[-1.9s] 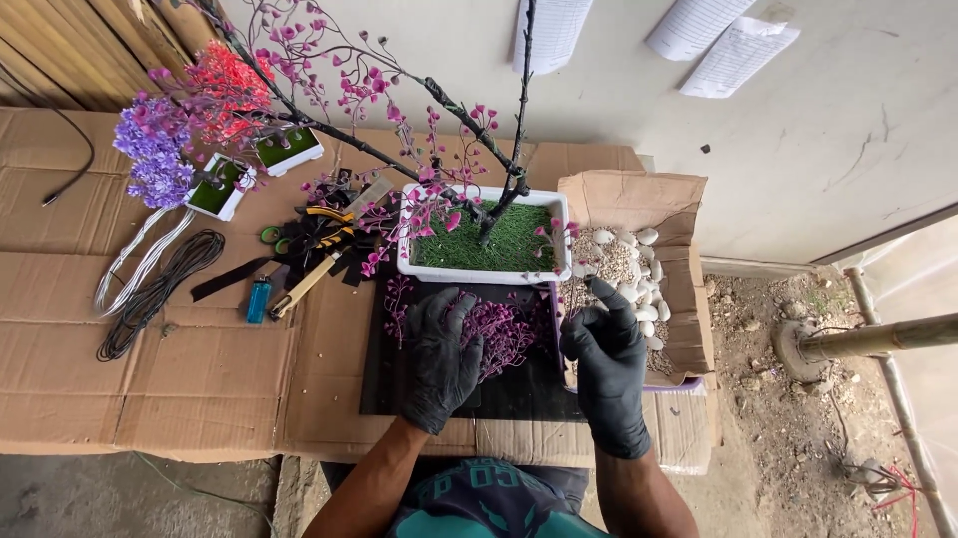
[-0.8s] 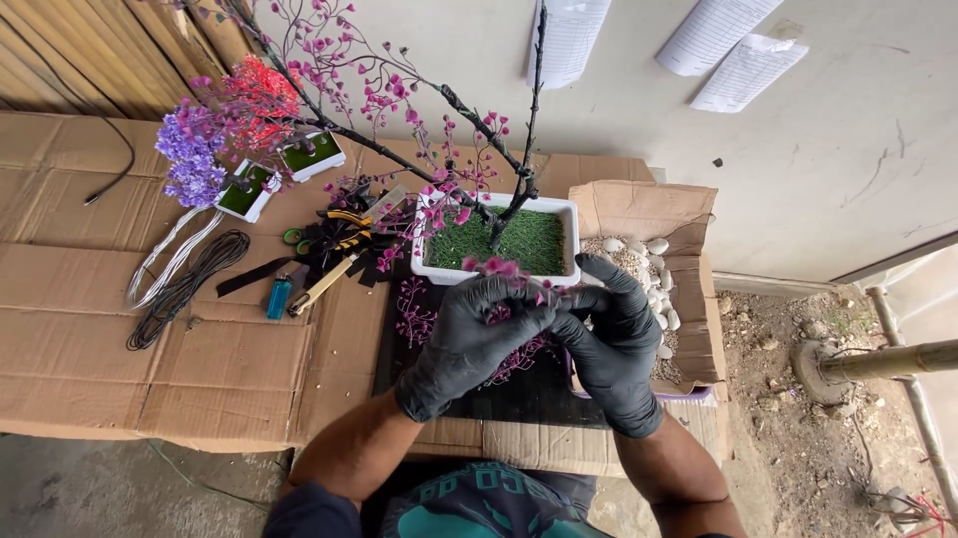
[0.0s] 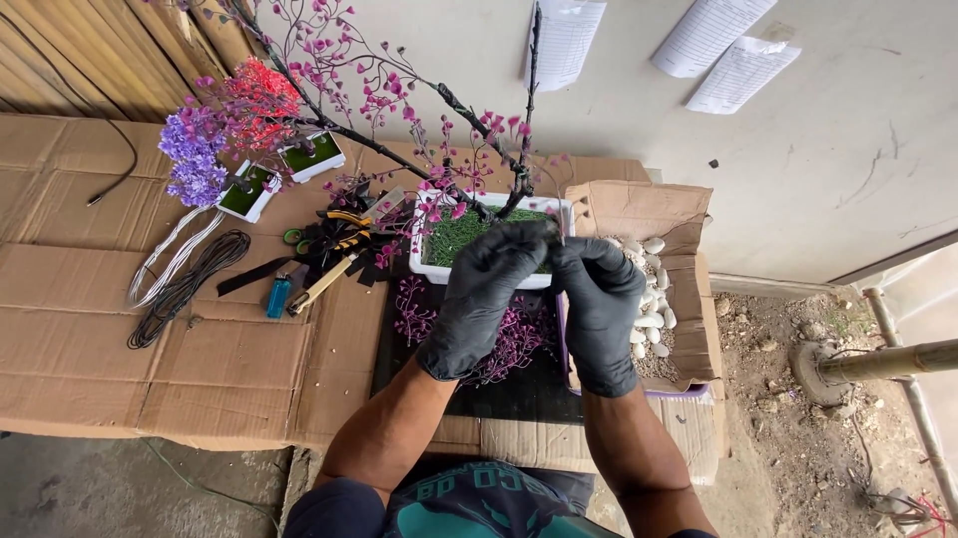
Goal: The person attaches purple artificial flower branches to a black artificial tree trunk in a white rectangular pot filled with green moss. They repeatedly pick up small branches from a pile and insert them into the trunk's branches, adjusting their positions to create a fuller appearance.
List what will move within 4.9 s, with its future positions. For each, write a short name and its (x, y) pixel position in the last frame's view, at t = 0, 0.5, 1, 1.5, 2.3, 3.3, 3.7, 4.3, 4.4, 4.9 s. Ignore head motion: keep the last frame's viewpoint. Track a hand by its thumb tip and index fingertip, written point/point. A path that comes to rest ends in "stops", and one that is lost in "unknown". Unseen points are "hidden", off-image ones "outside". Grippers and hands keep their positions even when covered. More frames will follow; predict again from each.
purple artificial flower sprig: (537, 167) (541, 101) (535, 45) (565, 73) (507, 226) (609, 192) (597, 158) (418, 37) (414, 35) (373, 53)
left hand: (555, 241)/(551, 224) (524, 263)/(526, 253) (448, 163)/(419, 135) (544, 179)/(537, 153) (557, 269)/(554, 265) (547, 248)/(533, 246) (536, 263)/(521, 255) (455, 92)/(437, 45) (457, 80)/(442, 55) (445, 88)/(447, 79)
right hand: (552, 246)/(559, 250) (547, 198)/(551, 195) (572, 166)/(572, 160) (541, 186)/(551, 178) (552, 290)/(570, 274) (548, 242)/(564, 242) (553, 223)/(566, 226) (445, 72)/(457, 77) (435, 75)/(448, 76) (484, 65)/(483, 79)

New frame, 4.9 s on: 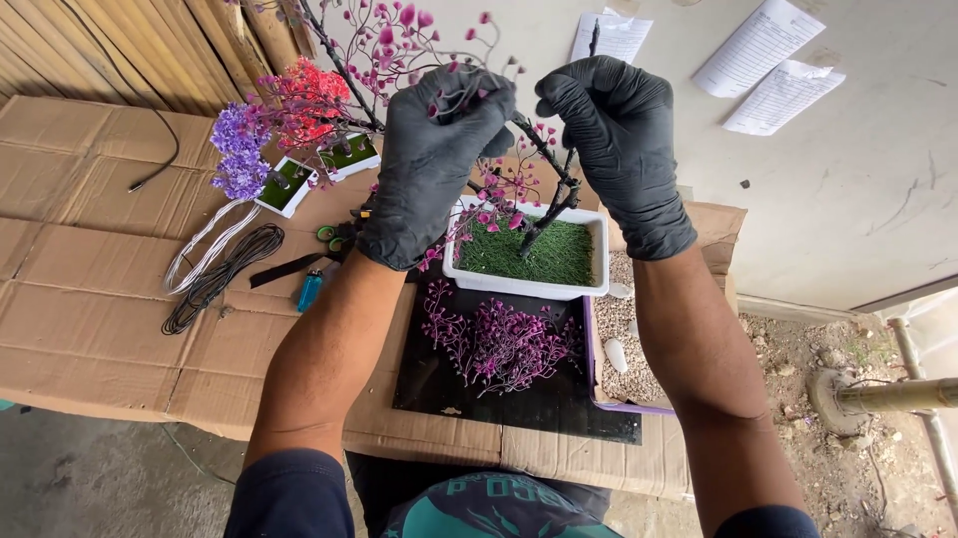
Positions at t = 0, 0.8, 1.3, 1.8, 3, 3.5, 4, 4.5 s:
purple artificial flower sprig: (445, 63) (439, 118) (451, 116) (449, 123) (448, 117) (446, 111) stops
left hand: (512, 99)/(511, 90) (506, 121)/(475, 105) (496, 105)/(468, 96) (467, 111)/(454, 92) (499, 107)/(465, 110) (499, 120)/(483, 121) (497, 112)/(476, 109) (502, 116)/(493, 107)
right hand: (552, 79)/(547, 92) (528, 132)/(534, 121) (533, 128)/(535, 120) (534, 128)/(538, 121) (529, 128)/(532, 125) (528, 128)/(527, 129) (527, 122)/(521, 112) (529, 123)/(521, 118)

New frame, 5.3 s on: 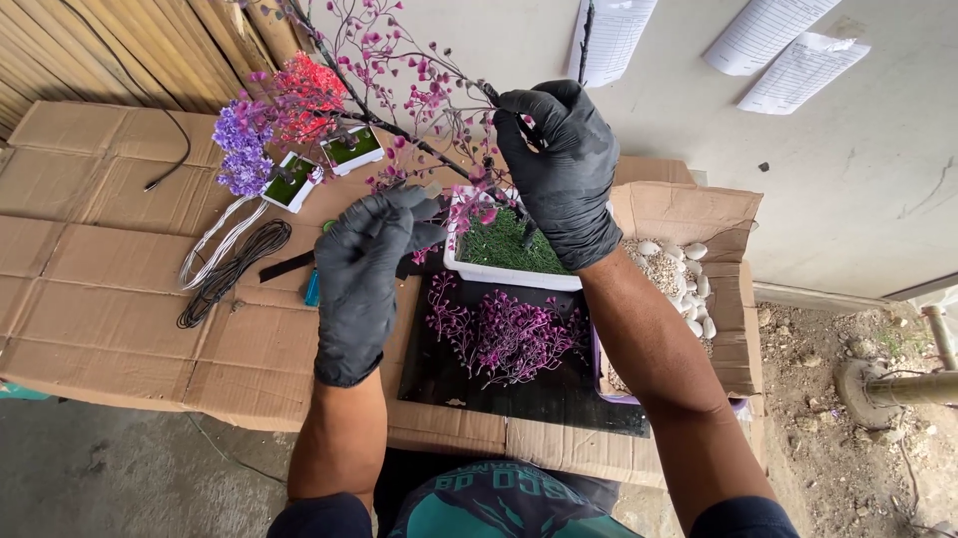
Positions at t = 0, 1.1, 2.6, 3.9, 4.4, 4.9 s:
purple artificial flower sprig: hidden hidden hidden hidden (503, 322) (521, 312)
left hand: (406, 217)/(415, 196) (426, 137)/(438, 91) (354, 182)/(348, 162) (495, 354)/(492, 342) (490, 331)/(488, 323) (510, 312)/(493, 289)
right hand: (506, 109)/(501, 100) (574, 399)/(570, 388) (542, 399)/(541, 387) (536, 343)/(532, 317) (538, 339)/(531, 328) (556, 321)/(559, 321)

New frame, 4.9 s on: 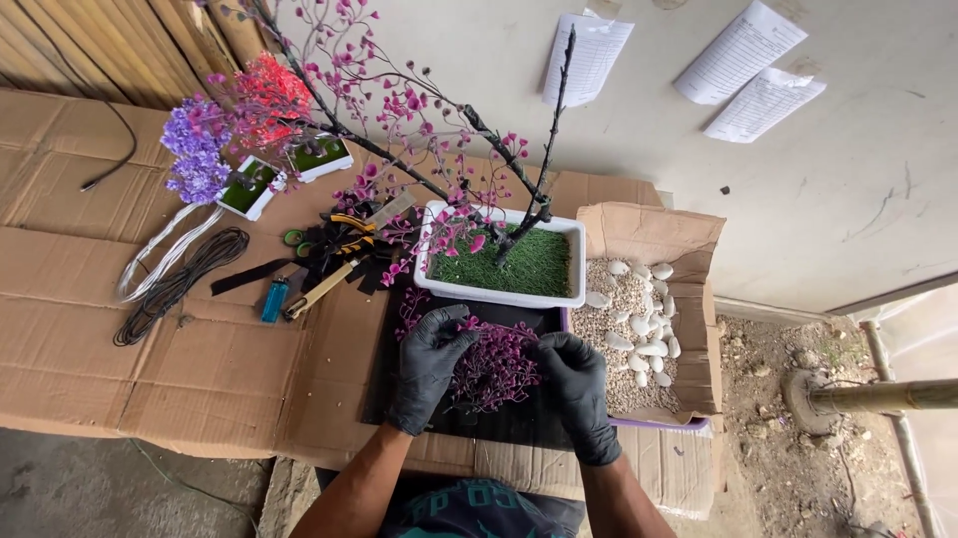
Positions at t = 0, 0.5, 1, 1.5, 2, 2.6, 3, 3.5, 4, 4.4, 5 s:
purple artificial flower sprig: (494, 333) (478, 325) (535, 326) (580, 327) (619, 284) (568, 51) (532, 49) (521, 35) (514, 39) (485, 48) (497, 51)
left hand: (482, 334)/(466, 310) (466, 305)/(451, 283) (497, 342)/(493, 325) (531, 340)/(531, 335) (557, 303)/(558, 294) (531, 205)/(518, 191) (535, 191)/(533, 181) stops
right hand: (529, 343)/(533, 343) (492, 358)/(498, 358) (517, 357)/(528, 358) (524, 336)/(536, 335) (545, 299)/(557, 294) (515, 115)/(518, 120) (497, 113)/(500, 113) (498, 112)/(499, 121) (498, 112)/(499, 129) (497, 122)/(503, 132) (501, 130)/(506, 137)

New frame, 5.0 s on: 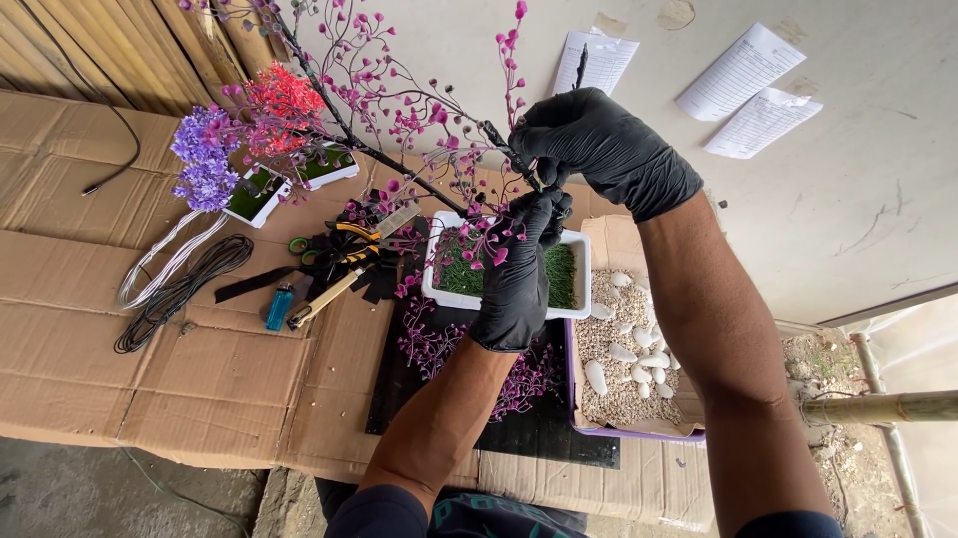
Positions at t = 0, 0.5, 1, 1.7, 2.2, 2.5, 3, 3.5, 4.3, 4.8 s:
purple artificial flower sprig: (510, 67) (515, 79) (513, 86) stops
left hand: (543, 206)/(549, 189) (543, 207)/(553, 186) (540, 207)/(551, 192) (539, 250)/(528, 229) (439, 391)/(450, 351) (473, 425)/(461, 378) (467, 394)/(474, 379) (472, 387)/(477, 373) (477, 394)/(482, 379) (486, 387)/(486, 367)
right hand: (517, 145)/(521, 152) (519, 144)/(516, 145) (520, 142)/(515, 142) (623, 204)/(621, 203) (528, 439)/(521, 416) (516, 428)/(523, 394) (512, 404)/(508, 387) (515, 394)/(516, 380) (499, 414)/(493, 397) (513, 391)/(518, 380)

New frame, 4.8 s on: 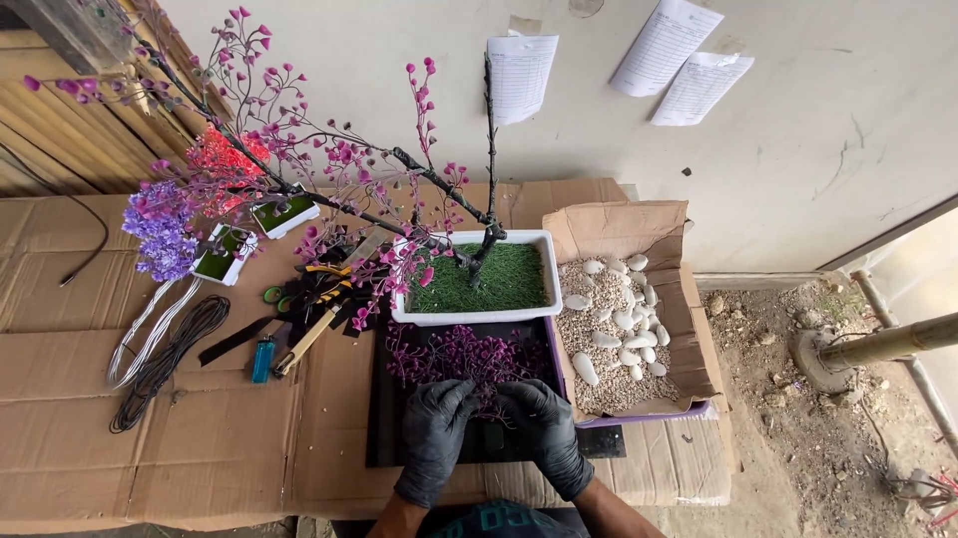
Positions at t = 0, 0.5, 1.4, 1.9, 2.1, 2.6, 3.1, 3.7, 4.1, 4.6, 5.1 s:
purple artificial flower sprig: (488, 392) (501, 375) (628, 245) (636, 213) (626, 208) (572, 154) (470, 101) (468, 109) (464, 109) (466, 110) (452, 120)
left hand: (476, 399)/(470, 380) (485, 387)/(483, 373) (565, 274)/(561, 268) (571, 270)/(566, 258) (558, 258)/(554, 251) (507, 258)/(494, 251) (474, 233)/(476, 220) (478, 214)/(484, 226) (480, 216)/(484, 223) stops
right hand: (500, 399)/(502, 387) (537, 371)/(541, 355) (554, 275)/(566, 261) (578, 236)/(581, 250) (566, 237)/(573, 244) (516, 215)/(525, 221) (465, 178)/(464, 178) (460, 184)/(463, 180) (460, 185)/(463, 182) (458, 190)/(463, 188) (464, 195)/(465, 193)

